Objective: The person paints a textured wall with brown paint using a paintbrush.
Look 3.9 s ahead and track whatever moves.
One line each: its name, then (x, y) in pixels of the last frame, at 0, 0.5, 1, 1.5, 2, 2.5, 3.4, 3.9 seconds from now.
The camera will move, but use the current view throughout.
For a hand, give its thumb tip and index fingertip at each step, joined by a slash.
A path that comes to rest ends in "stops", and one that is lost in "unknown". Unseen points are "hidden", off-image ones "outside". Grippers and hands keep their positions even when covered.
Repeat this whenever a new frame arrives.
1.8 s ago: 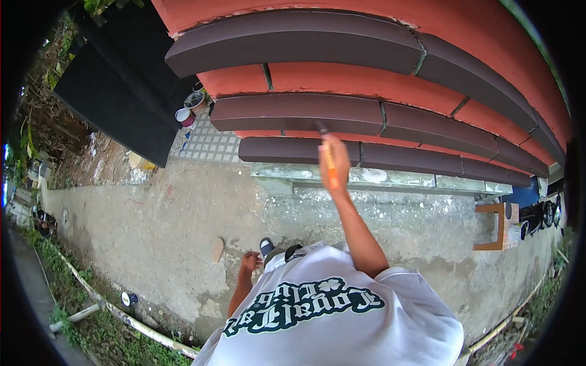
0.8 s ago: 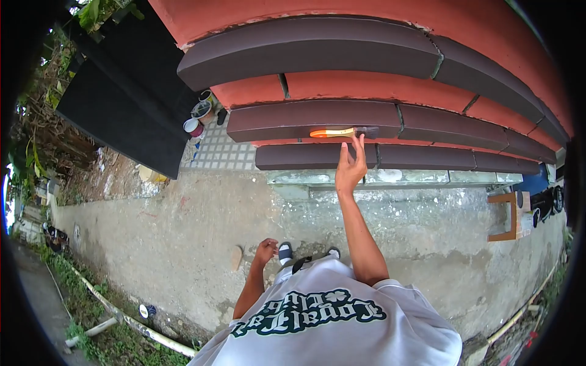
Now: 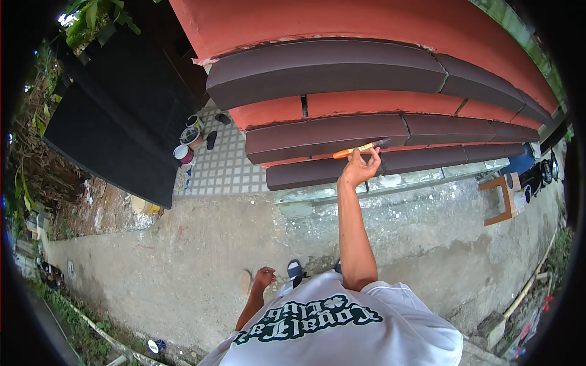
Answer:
orange-handled paintbrush: (362, 148) (355, 164) (400, 169) (350, 174) (386, 164) (383, 167) (356, 170) (267, 176)
left hand: (273, 270)/(275, 271) (284, 273)/(286, 274) (300, 277)/(303, 278) (299, 278)/(303, 279) (286, 281)/(289, 282) (272, 279)/(276, 280) (245, 277)/(250, 278) (244, 282)/(248, 284)
right hand: (357, 149)/(370, 149) (352, 165)/(362, 159) (398, 171)/(403, 162) (350, 180)/(350, 163) (383, 166)/(391, 154) (382, 170)/(385, 162) (349, 173)/(360, 164) (268, 191)/(271, 174)

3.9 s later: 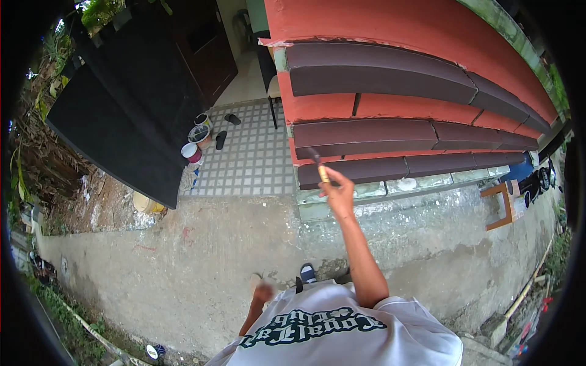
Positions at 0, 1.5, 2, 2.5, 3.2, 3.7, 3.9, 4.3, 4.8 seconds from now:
orange-handled paintbrush: (321, 170) (339, 169) (428, 164) (449, 163) (451, 162) (405, 171) (434, 166) (403, 171) (441, 160)
left hand: (269, 285)/(272, 287) (281, 281)/(284, 281) (313, 277)/(316, 277) (331, 276)/(333, 277) (324, 280)/(326, 281) (324, 282)/(326, 283) (320, 283)/(322, 284) stops
right hand: (322, 185)/(324, 168) (339, 184)/(342, 167) (430, 172)/(434, 166) (453, 170)/(457, 170) (449, 160)/(452, 154) (403, 174)/(403, 169) (429, 167)/(428, 161) (398, 174)/(398, 168) (436, 160)/(436, 154)

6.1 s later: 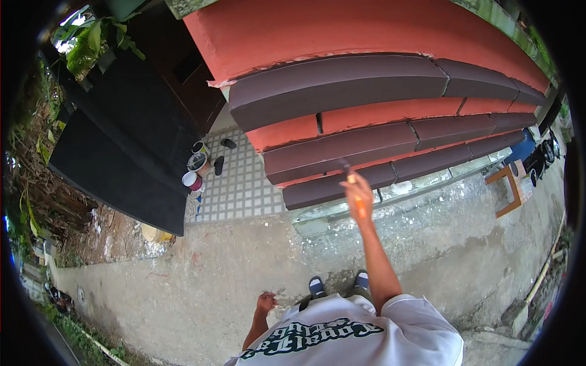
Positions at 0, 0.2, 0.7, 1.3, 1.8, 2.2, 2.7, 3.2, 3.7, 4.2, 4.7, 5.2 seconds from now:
orange-handled paintbrush: (353, 186) (379, 179) (312, 189) (278, 209) (343, 191) (272, 211) (399, 178) (362, 198) (457, 263) (504, 290) (536, 261) (549, 238)
left hand: (271, 294)/(276, 295) (263, 297)/(267, 297) (258, 298)/(262, 299) (262, 305)/(267, 305) (260, 302)/(263, 302) (259, 304)/(263, 304) (263, 296)/(265, 296) (283, 298)/(285, 296) (338, 285)/(340, 285) (421, 253)/(418, 254) (457, 252)/(453, 254) (492, 217)/(492, 218)
right hand: (349, 189)/(346, 183) (375, 181)/(371, 174) (308, 194)/(304, 191) (276, 212)/(271, 209) (336, 192)/(332, 188) (271, 218)/(268, 217) (396, 178)/(394, 176) (360, 206)/(359, 205) (454, 266)/(453, 262) (504, 288)/(503, 285) (536, 259)/(535, 257) (549, 237)/(548, 236)

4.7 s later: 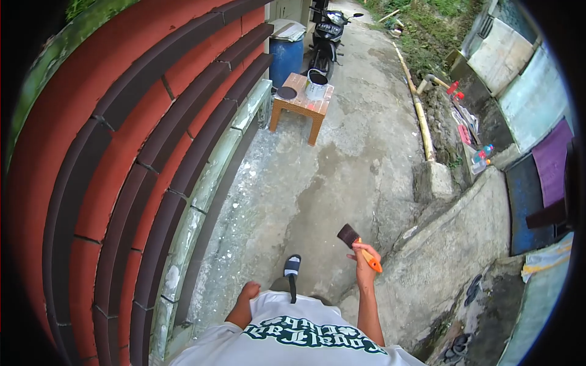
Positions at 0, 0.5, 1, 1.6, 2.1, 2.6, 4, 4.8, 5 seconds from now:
orange-handled paintbrush: (360, 248) (374, 166) (359, 95) (348, 61) (330, 61) (317, 84) (305, 59) (248, 78) (244, 84)
left hand: (260, 286)/(259, 289) (266, 215)/(266, 216) (279, 171)/(278, 171) (292, 116)/(294, 119) (288, 97)/(289, 99) (361, 135)/(364, 137) (302, 143)/(305, 144) (316, 145)/(316, 147) (322, 142)/(323, 144)
right hand: (357, 246)/(354, 245) (373, 163)/(370, 163) (357, 94)/(354, 95) (347, 61)/(345, 61) (329, 60)/(327, 61) (315, 83)/(317, 83) (303, 58)/(300, 58) (249, 79)/(241, 76) (246, 83)/(236, 82)

